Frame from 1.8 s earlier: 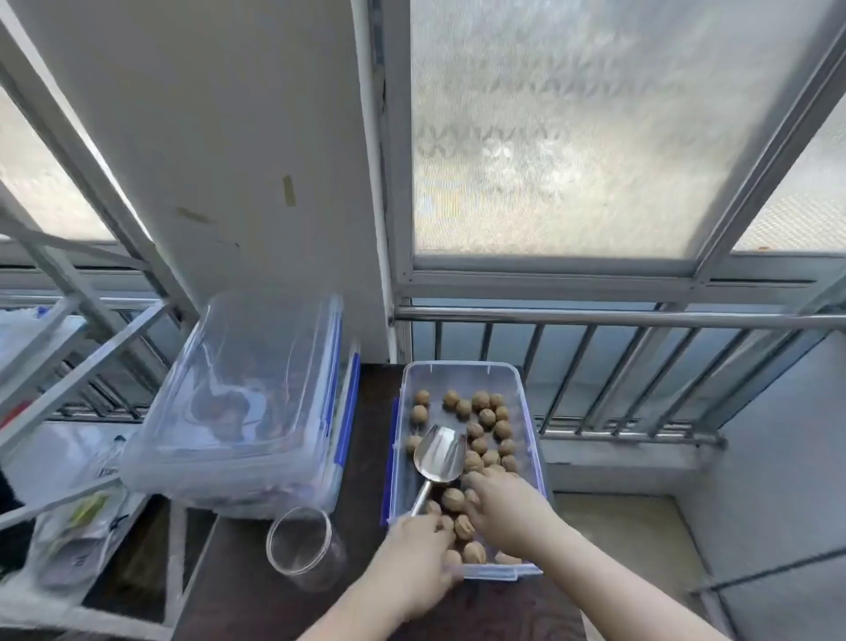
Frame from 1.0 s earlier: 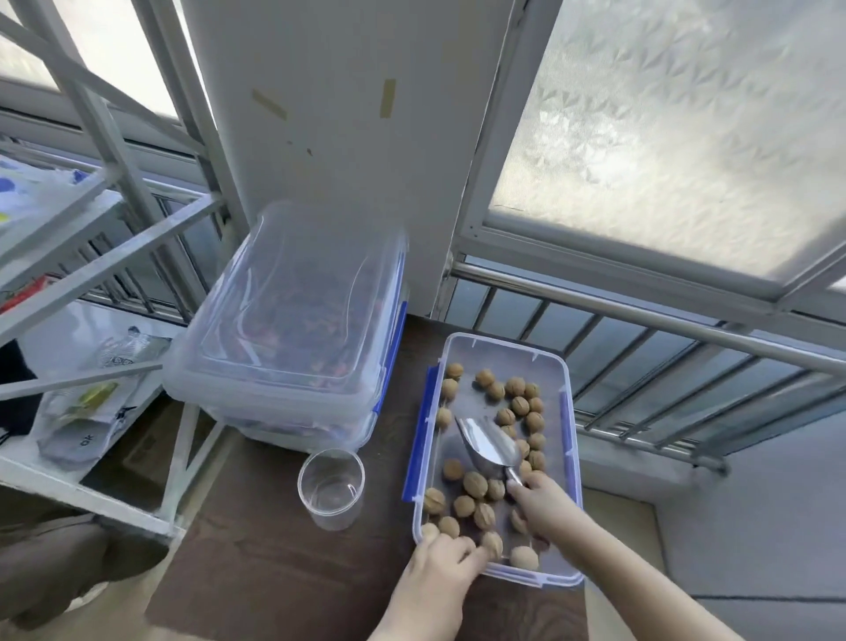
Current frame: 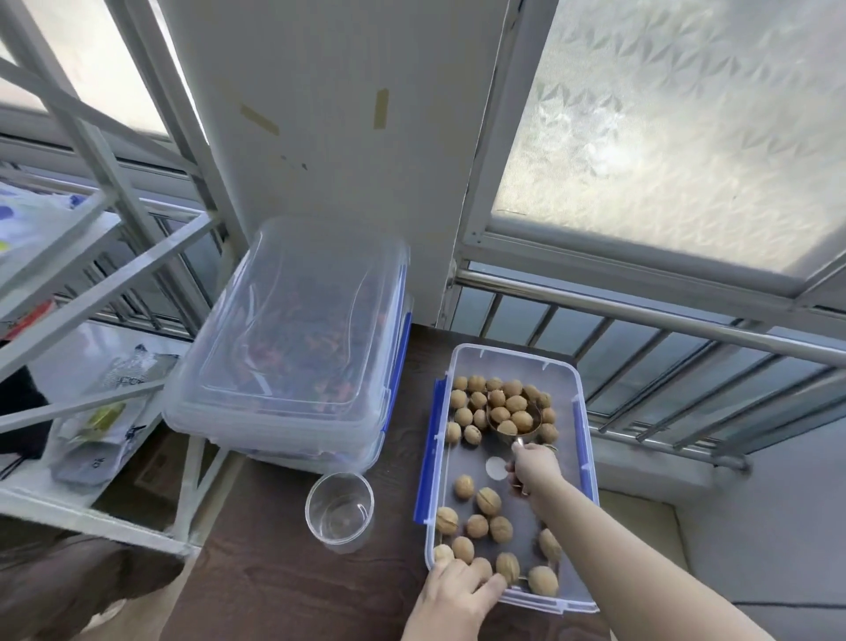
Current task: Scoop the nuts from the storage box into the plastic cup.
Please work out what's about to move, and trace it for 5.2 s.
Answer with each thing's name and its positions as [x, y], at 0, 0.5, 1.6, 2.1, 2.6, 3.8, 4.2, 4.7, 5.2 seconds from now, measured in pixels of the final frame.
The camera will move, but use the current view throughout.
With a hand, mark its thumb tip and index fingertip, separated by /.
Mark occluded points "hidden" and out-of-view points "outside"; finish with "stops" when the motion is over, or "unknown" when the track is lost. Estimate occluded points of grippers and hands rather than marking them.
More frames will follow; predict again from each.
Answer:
metal scoop: [514, 423] [516, 421] [543, 499] [544, 498] [543, 551] [545, 447] [526, 414] [537, 414] [494, 473]
clear plastic cup: [341, 511] [341, 511] [428, 465] [437, 488] [357, 508] [347, 511] [347, 511] [347, 511] [358, 503]
scoopful of walnuts: [513, 411] [515, 410] [525, 494] [435, 490] [362, 505] [351, 514] [351, 514] [351, 514] [357, 507]
scoopful of walnuts: hidden hidden hidden hidden hidden [541, 425] [526, 406] [534, 404] [485, 463]
left hand: [485, 581]/[494, 593] [394, 568]/[329, 502] [477, 525]/[477, 440] [473, 528]/[437, 449] [402, 536]/[343, 478] [435, 596]/[454, 574] [431, 595]/[447, 563] [384, 558]/[319, 503] [387, 534]/[350, 475]
right hand: [518, 445]/[508, 459] [509, 459]/[499, 464] [607, 516]/[625, 544] [603, 496]/[642, 522] [558, 564]/[563, 604] [544, 476]/[536, 497] [521, 444]/[519, 455] [527, 456]/[523, 454] [521, 536]/[521, 546]

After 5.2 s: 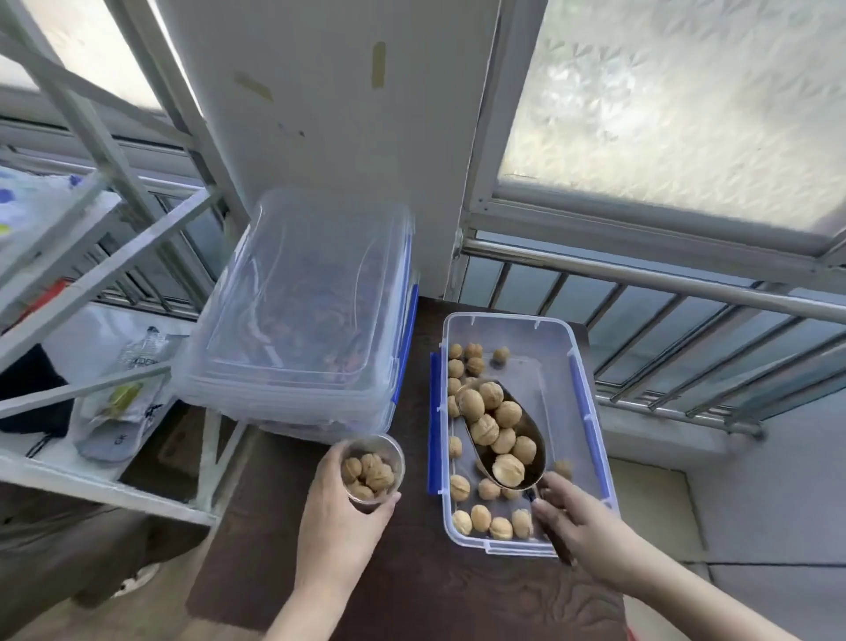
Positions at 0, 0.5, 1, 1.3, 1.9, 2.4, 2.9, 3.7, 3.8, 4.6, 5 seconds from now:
metal scoop: [505, 440] [422, 497] [454, 480] [555, 442] [480, 408] [470, 380] [498, 390] [414, 485] [413, 483] [432, 447] [493, 419]
clear plastic cup: [370, 472] [370, 487] [378, 493] [365, 492] [363, 492] [363, 492] [363, 492] [376, 493] [377, 494] [371, 486] [368, 485]
scoopful of walnuts: [496, 431] [404, 491] [376, 490] [365, 491] [366, 490] [366, 490] [366, 490] hidden hidden hidden hidden
scoopful of walnuts: hidden hidden hidden hidden [468, 386] [469, 367] [496, 381] [392, 486] [379, 487] [370, 482] [369, 483]
left hand: [400, 501]/[361, 445] [396, 522]/[365, 453] [402, 525]/[356, 458] [395, 524]/[346, 463] [456, 613]/[485, 555] [460, 573]/[480, 554] [394, 528]/[332, 462] [405, 521]/[365, 455] [405, 520]/[363, 453] [399, 514]/[351, 453] [398, 516]/[350, 454]
right hand: [533, 501]/[533, 510] [465, 512]/[496, 523] [491, 487]/[525, 506] [587, 451]/[626, 483] [494, 429]/[501, 456] [468, 416]/[470, 421] [508, 438]/[504, 446] [453, 479]/[491, 498] [448, 475]/[490, 492] [456, 442]/[488, 453] [518, 459]/[533, 484]

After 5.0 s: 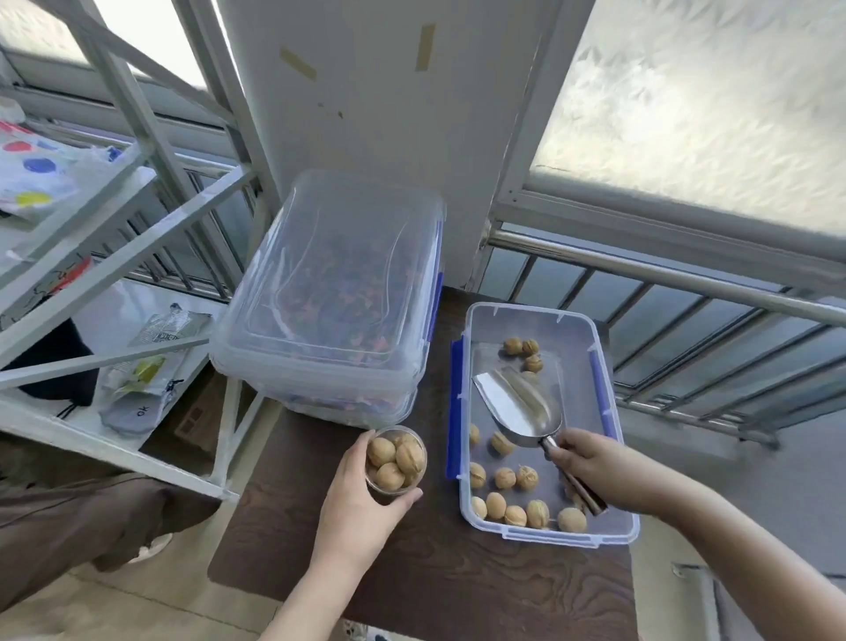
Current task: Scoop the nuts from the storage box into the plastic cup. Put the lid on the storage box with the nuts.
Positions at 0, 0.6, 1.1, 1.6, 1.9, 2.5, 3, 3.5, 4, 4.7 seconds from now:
metal scoop: [520, 407] [547, 422] [550, 430] stops
translucent plastic box lid: [336, 274] [336, 274] [336, 274] [349, 273] [359, 275] [565, 419] [551, 431] [550, 436] [559, 447] [553, 440]
clear storage box with blue latches: [542, 420] [542, 420] [542, 420] [542, 420] [542, 420] [542, 420] [542, 420] [542, 420] [555, 456] [550, 450]
left hand: [423, 493]/[378, 431] [425, 508]/[378, 429] [299, 345]/[286, 314] [288, 277]/[262, 283] [318, 263]/[275, 268] [538, 451]/[481, 412] [512, 475]/[475, 435] [507, 470]/[469, 444] [514, 447]/[481, 452] [503, 443]/[461, 420]
right hand: [545, 445]/[559, 471] [547, 461]/[546, 480] [544, 429]/[551, 427] [384, 298]/[439, 280] [386, 301]/[451, 276] [622, 446]/[656, 410] [617, 462]/[632, 431] [617, 479]/[631, 447] [622, 463]/[628, 467] [611, 481]/[635, 466]

